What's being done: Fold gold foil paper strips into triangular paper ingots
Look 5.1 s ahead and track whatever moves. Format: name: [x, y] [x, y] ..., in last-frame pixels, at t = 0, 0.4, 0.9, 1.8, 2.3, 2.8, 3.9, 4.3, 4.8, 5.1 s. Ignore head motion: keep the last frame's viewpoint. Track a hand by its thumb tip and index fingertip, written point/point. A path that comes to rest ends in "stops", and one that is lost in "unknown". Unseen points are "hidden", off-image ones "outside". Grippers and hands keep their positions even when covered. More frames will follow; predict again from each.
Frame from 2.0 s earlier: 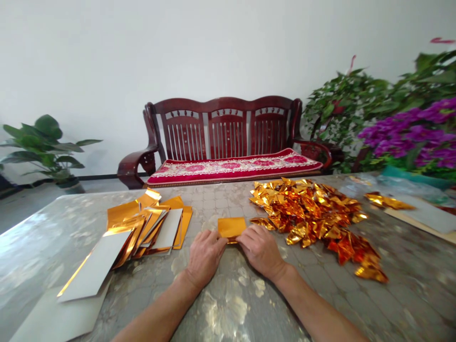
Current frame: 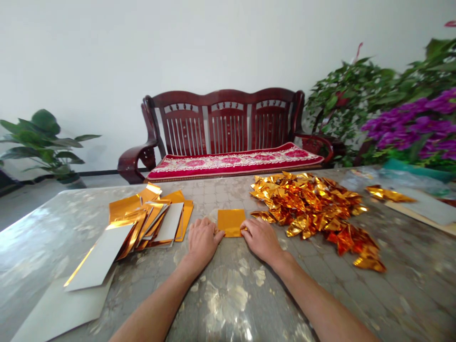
gold foil paper sheet with white back: [231, 223] [231, 223] [231, 224] [232, 223] [230, 227] [232, 228] [234, 235] [231, 224] stops
left hand: [222, 231]/[215, 236] [222, 232]/[219, 226] [227, 244]/[233, 239] [220, 245]/[225, 239] [218, 232]/[213, 216] [218, 231]/[213, 228] [226, 229]/[229, 227] [220, 227]/[224, 225] [225, 236]/[227, 238] [220, 233]/[221, 238]
right hand: [244, 230]/[243, 231] [245, 229]/[244, 230] [245, 228]/[245, 229] [246, 229]/[244, 230] [232, 246]/[232, 251] [226, 252]/[224, 253] [243, 229]/[236, 227] [246, 231]/[237, 224] [239, 234]/[242, 238] [240, 233]/[242, 236]

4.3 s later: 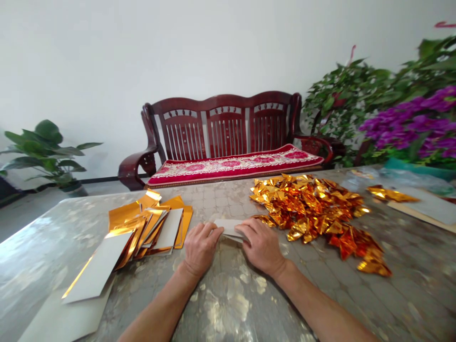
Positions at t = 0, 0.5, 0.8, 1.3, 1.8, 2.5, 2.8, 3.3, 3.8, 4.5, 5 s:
gold foil paper sheet with white back: [231, 229] [230, 230] [230, 230] [230, 230] [230, 231] [230, 230] [230, 230] [231, 230] [235, 242] stops
left hand: [219, 233]/[224, 230] [224, 242]/[227, 244] [220, 239]/[221, 244] [219, 234]/[214, 243] [219, 236]/[213, 240] [225, 245]/[230, 244] [225, 252]/[231, 246] [223, 251]/[225, 245] [225, 245]/[229, 226] stops
right hand: [246, 236]/[236, 229] [239, 240]/[242, 244] [240, 238]/[242, 241] [241, 234]/[242, 237] [241, 234]/[242, 235] [239, 235]/[237, 235] [236, 242]/[232, 242] [245, 240]/[245, 247] [244, 238]/[233, 241] [237, 242]/[231, 242] [237, 243]/[230, 243]

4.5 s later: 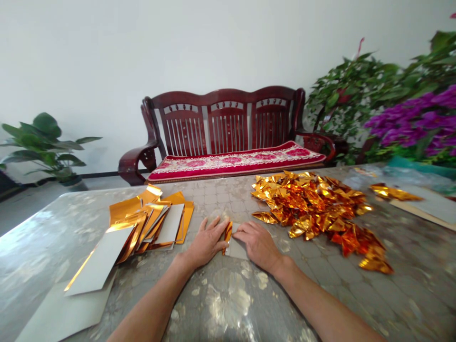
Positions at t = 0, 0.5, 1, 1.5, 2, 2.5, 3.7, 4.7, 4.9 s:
gold foil paper sheet with white back: [236, 240] [234, 241] [234, 241] [232, 236] [229, 226] [233, 226] stops
left hand: [228, 243]/[231, 221] [227, 242]/[232, 221] [223, 237]/[231, 224] [224, 243]/[225, 217] [230, 242]/[232, 236] [227, 234]/[227, 240] [226, 236]/[216, 241] [226, 249]/[230, 246] [222, 248]/[226, 248]
right hand: [239, 238]/[232, 238] [238, 239]/[232, 239] [239, 240]/[231, 241] [243, 238]/[233, 236] [238, 238]/[237, 238] [239, 236]/[240, 234] [246, 234]/[248, 237] [246, 232]/[248, 234] [249, 231]/[250, 233]

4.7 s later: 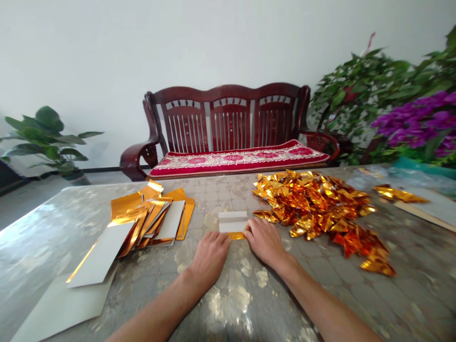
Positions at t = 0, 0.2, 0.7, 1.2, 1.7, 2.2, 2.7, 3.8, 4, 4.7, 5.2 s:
left hand: [226, 246]/[231, 243] [222, 246]/[226, 245] [228, 243]/[229, 242] [240, 251]/[246, 252] [232, 233]/[237, 227] [226, 230]/[229, 231] [228, 235]/[230, 238] [223, 229]/[224, 229] [223, 230]/[223, 230] [231, 242]/[235, 239] [224, 247]/[228, 242]
right hand: [247, 230]/[248, 232] [250, 229]/[251, 231] [250, 228]/[252, 226] [244, 228]/[244, 230] [245, 228]/[238, 226] [244, 228]/[243, 231] [243, 234]/[243, 237] [246, 227]/[245, 230] [246, 227]/[245, 229] [240, 235]/[237, 235] [252, 234]/[242, 232]

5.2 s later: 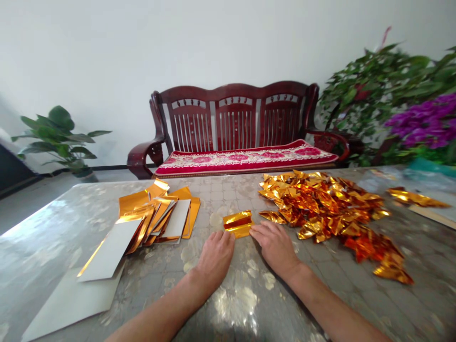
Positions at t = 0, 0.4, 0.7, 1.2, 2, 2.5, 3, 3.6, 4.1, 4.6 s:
left hand: [229, 247]/[234, 243] [235, 252]/[240, 250] [238, 256]/[246, 253] [239, 258]/[246, 252] [232, 236]/[232, 215] [232, 237]/[232, 242] [231, 234]/[231, 239] [230, 231]/[225, 237] [230, 232]/[224, 238] [235, 237]/[239, 236]
right hand: [258, 235]/[248, 233] [262, 227]/[255, 224] [251, 229]/[253, 225] [254, 228]/[254, 223] [247, 235]/[241, 231] [246, 236]/[248, 238] [249, 231]/[250, 236] [250, 231]/[252, 231] [251, 230]/[253, 232] [253, 228]/[254, 227]

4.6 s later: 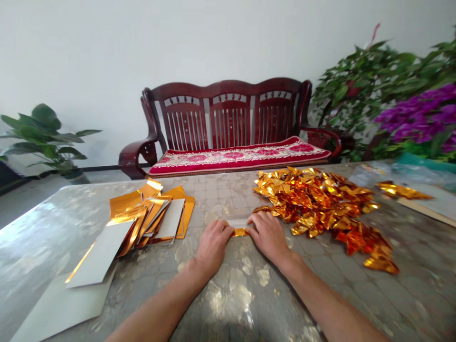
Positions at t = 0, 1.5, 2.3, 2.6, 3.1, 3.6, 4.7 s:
left hand: [230, 235]/[234, 234] [221, 229]/[229, 224] [227, 244]/[237, 240] [230, 242]/[236, 242] [236, 245]/[237, 238] [231, 241]/[237, 234] [231, 253]/[235, 237]
right hand: [248, 225]/[249, 225] [252, 228]/[242, 233] [245, 232]/[235, 233] [258, 239]/[243, 232] [254, 228]/[252, 232] [260, 237]/[254, 240] [273, 231]/[265, 234]

